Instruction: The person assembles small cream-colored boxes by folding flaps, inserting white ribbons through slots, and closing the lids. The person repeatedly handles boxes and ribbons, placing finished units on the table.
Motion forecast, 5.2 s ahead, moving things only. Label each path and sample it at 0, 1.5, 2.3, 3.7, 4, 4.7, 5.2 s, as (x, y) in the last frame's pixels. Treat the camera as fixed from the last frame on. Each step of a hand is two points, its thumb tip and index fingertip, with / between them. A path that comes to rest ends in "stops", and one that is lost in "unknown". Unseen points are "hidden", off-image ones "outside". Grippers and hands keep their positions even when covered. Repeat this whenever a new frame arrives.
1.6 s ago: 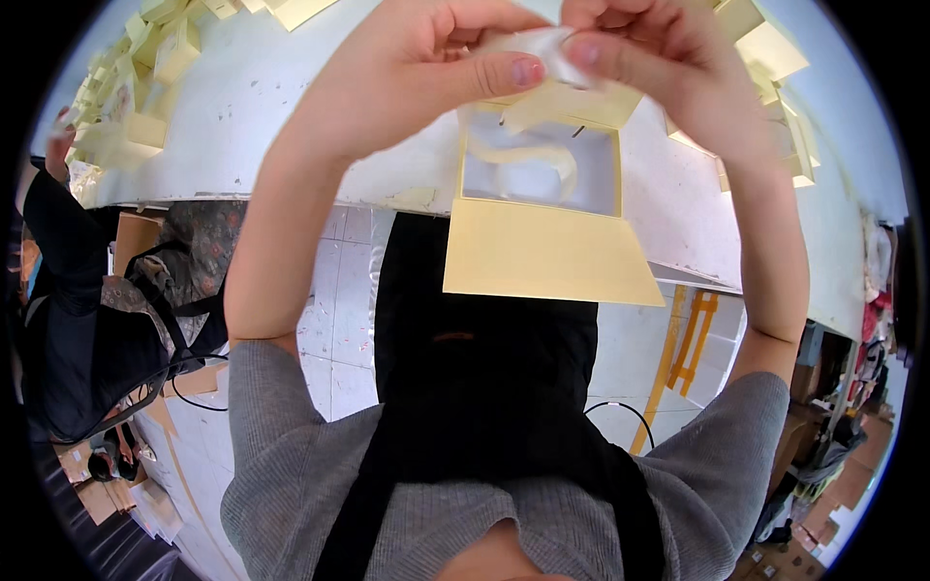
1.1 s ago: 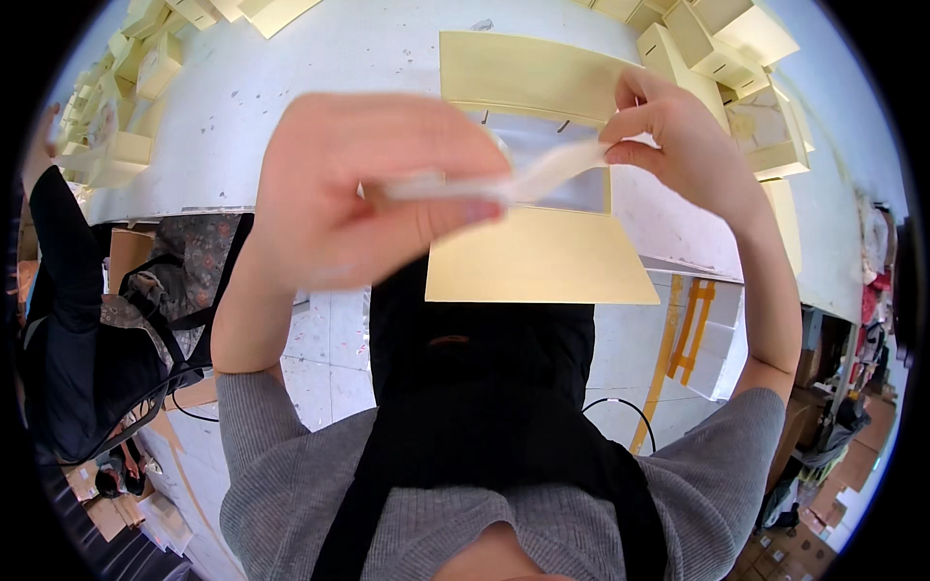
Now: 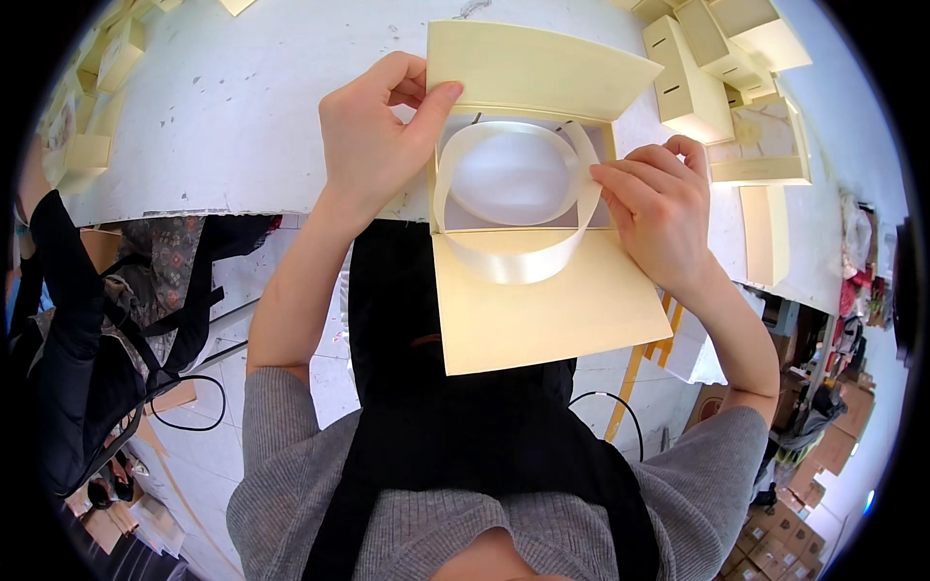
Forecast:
cream gift box: (526, 189) (532, 248) (553, 257) (562, 227) (562, 227) (553, 216) (558, 228)
white satin ribbon: (511, 264) (520, 225) (559, 170) (543, 248) (524, 177) (544, 246) (547, 254)
left hand: (453, 88)/(440, 84) (376, 28)/outside (572, 240)/(577, 202) (499, 260)/(497, 231) (437, 142)/(410, 119) (474, 129)/(463, 125) (452, 126)/(465, 104)
right hand: (610, 184)/(605, 177) (601, 211)/(584, 203) (602, 217)/(579, 207) (564, 254)/(542, 220) (539, 197)/(544, 209) (520, 186)/(532, 222) (511, 171)/(525, 202)

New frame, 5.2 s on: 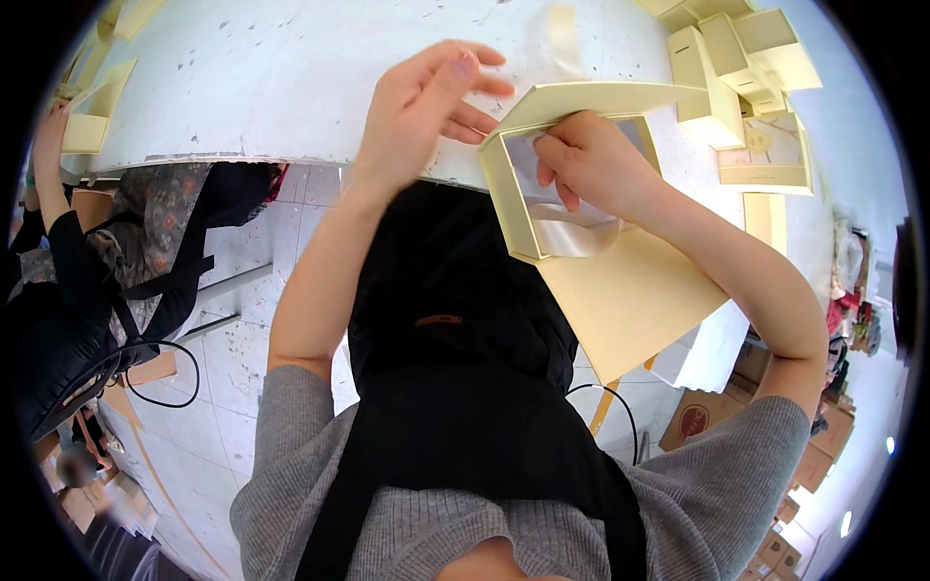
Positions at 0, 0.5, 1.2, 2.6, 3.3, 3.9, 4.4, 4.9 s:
cream gift box: (584, 203) (587, 192) (577, 186) (284, 21) (226, 14) stops
white satin ribbon: (570, 229) (555, 159) (562, 149) outside hidden hidden hidden hidden
cream gift box: (705, 87) (705, 87) (705, 87) (705, 87) (582, 131) (508, 135) (527, 108) (544, 119)
left hand: (496, 89)/(507, 73) outside (571, 72)/(575, 70) (279, 269)/(270, 314) (527, 124)/(498, 101) (534, 41)/(508, 22) (468, 103)/(447, 92) (470, 142)/(449, 116)
right hand: (542, 144)/(551, 176) (643, 146)/(638, 143) (642, 183)/(625, 160) outside (645, 210)/(665, 141) (602, 121)/(569, 110) (565, 177)/(595, 93) (619, 95)/(589, 38)

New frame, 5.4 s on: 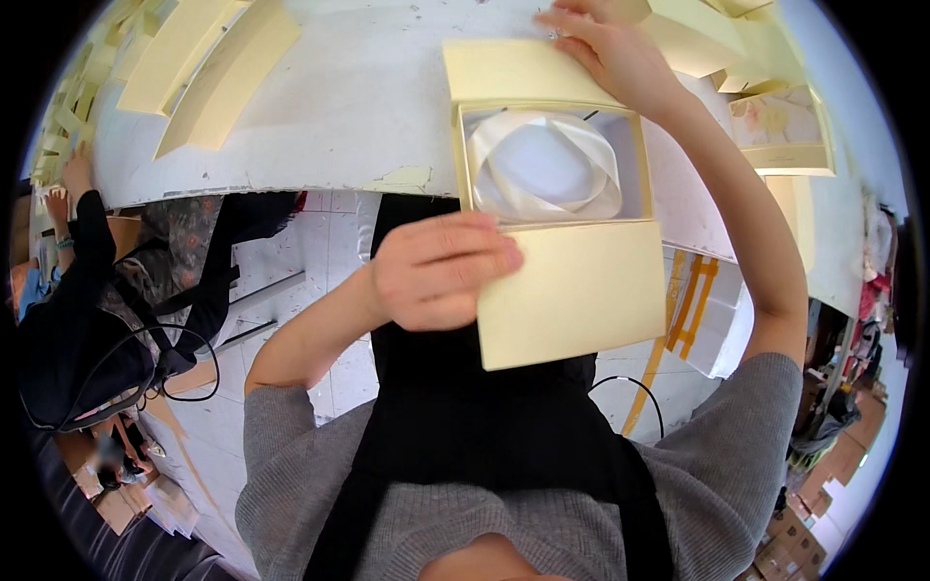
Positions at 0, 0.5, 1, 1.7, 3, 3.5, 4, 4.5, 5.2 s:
cream gift box: (555, 189) (564, 161) (564, 161) (564, 161) (558, 154) (560, 157) (560, 158) (566, 164) (567, 168)
white satin ribbon: (545, 167) (511, 125) (508, 80) (535, 140) (555, 158) (554, 159) (555, 162) (561, 168) (532, 148)
left hand: (481, 266)/(454, 283) (404, 23)/outside outside/(591, 8) (524, 70)/(511, 35) (467, 70)/(453, 75) (467, 78)/(447, 84) (467, 77)/(449, 83) (458, 82)/(448, 81) (313, 24)/(318, 17)
right hand: (558, 47)/(547, 37) (537, 51)/(527, 38) (679, 18)/(688, 21) (536, 37)/(523, 2) (521, 120)/(537, 155) (522, 122)/(535, 156) (520, 121)/(535, 159) (514, 119)/(533, 155) (552, 131)/(551, 148)

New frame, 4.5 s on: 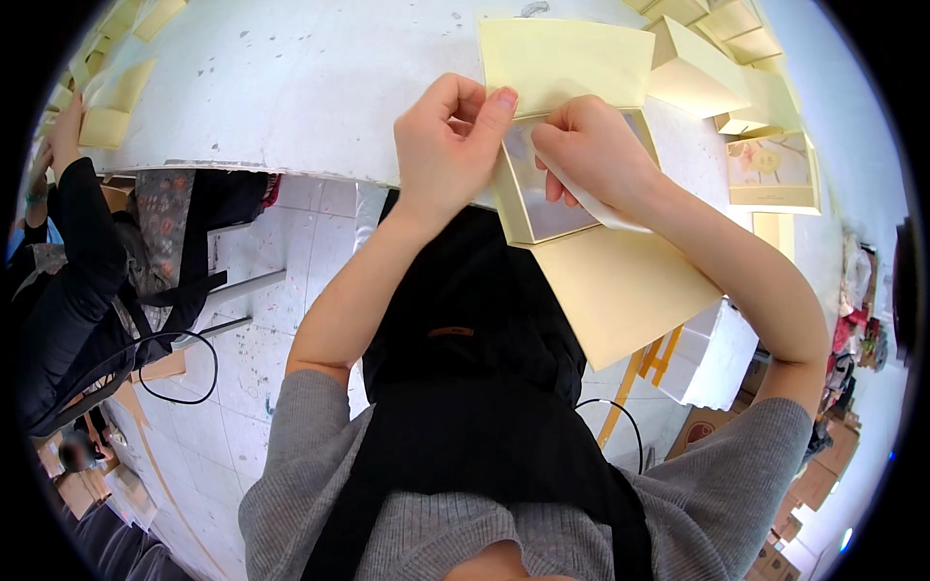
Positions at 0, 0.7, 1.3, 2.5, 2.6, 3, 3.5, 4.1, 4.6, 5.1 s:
white satin ribbon: (577, 189) (550, 168) (603, 174) (670, 183) (669, 181) (687, 163) (625, 265) (633, 252) (629, 253) (626, 257)
left hand: (494, 94)/(483, 91) (353, 12)/(358, 7) (572, 174)/(556, 158) (579, 218)/(589, 158) (578, 230)/(583, 173) (621, 204)/(609, 191) (560, 221)/(571, 187) (541, 81)/(511, 29) (535, 94)/(501, 42) (541, 100)/(506, 47)
right hand: (540, 137)/(554, 174) (572, 153)/(568, 169) (647, 162)/(644, 161) (789, 110)/(760, 63) (794, 116)/(767, 68) (744, 61)/(721, 44) (685, 89)/(670, 139) (645, 161)/(656, 197) (617, 138)/(631, 183) (617, 139)/(611, 175)

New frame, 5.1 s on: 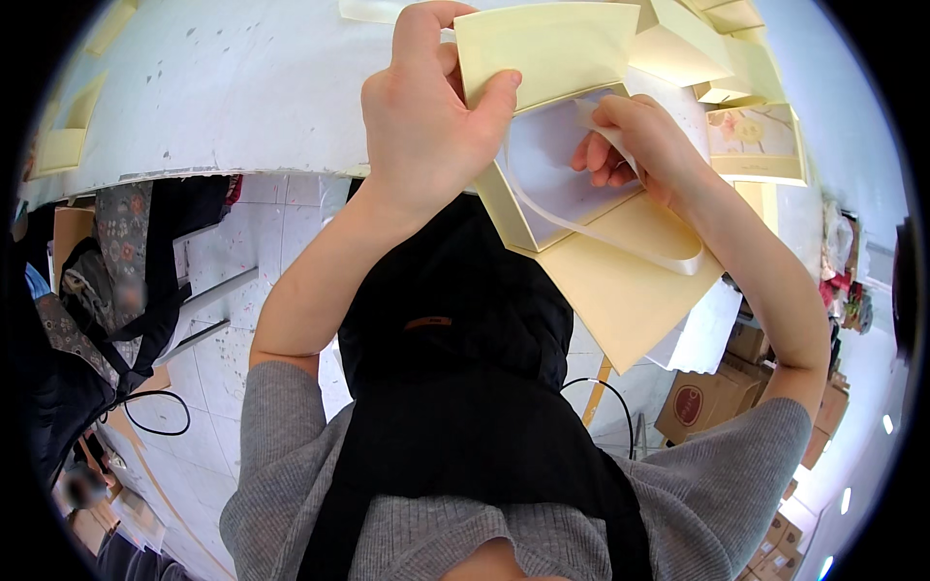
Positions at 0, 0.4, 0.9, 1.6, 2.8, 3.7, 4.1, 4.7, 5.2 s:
cream gift box: (567, 174) (571, 176) (577, 176) (617, 196) (157, 72) (81, 85) stops
white satin ribbon: (610, 241) (614, 248) (614, 249) (632, 276) (163, 70) hidden hidden (95, 78) (95, 78)
cream gift box: (680, 41) (680, 41) (680, 41) (680, 41) (680, 41) (490, 157) (487, 155) (509, 139) (511, 141)
left hand: (512, 74)/(469, 17) (514, 82)/(471, 27) (509, 90)/(466, 35) (536, 115)/(518, 49) (334, 266)/(319, 272) (407, 148)/(382, 120) (418, 146)/(379, 124) (436, 136)/(396, 123) (470, 134)/(420, 111)
right hand: (596, 114)/(591, 153) (585, 126)/(576, 148) (595, 117)/(604, 138) (594, 112)/(597, 129) outside (553, 245)/(578, 127) (549, 244)/(577, 111) (547, 253)/(573, 137) (545, 222)/(617, 143)

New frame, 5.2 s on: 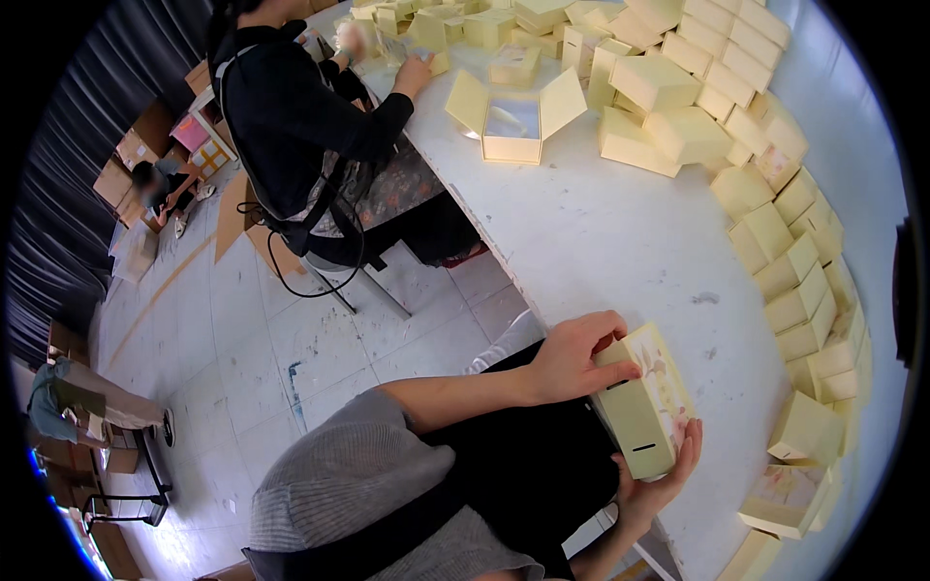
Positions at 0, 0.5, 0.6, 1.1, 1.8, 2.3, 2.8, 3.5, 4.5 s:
cream gift box: (644, 399) (666, 402) (663, 400) (661, 402) (660, 326) (678, 324) (683, 380) (605, 371) (619, 359)
left hand: (632, 373)/(622, 343) (612, 401)/(597, 379) (614, 398)/(599, 375) (647, 385)/(656, 341) (630, 343)/(612, 317) (627, 376)/(604, 357) (682, 352)/(682, 332) (661, 384)/(686, 395) (624, 282)/(633, 265)
right hand: (621, 454)/(695, 433) (664, 458)/(696, 447) (662, 458)/(694, 447) (688, 441)/(717, 426) (669, 408)/(691, 383) (670, 401)/(697, 390) (682, 436)/(703, 429) (656, 416)/(672, 420) (670, 352)/(698, 321)

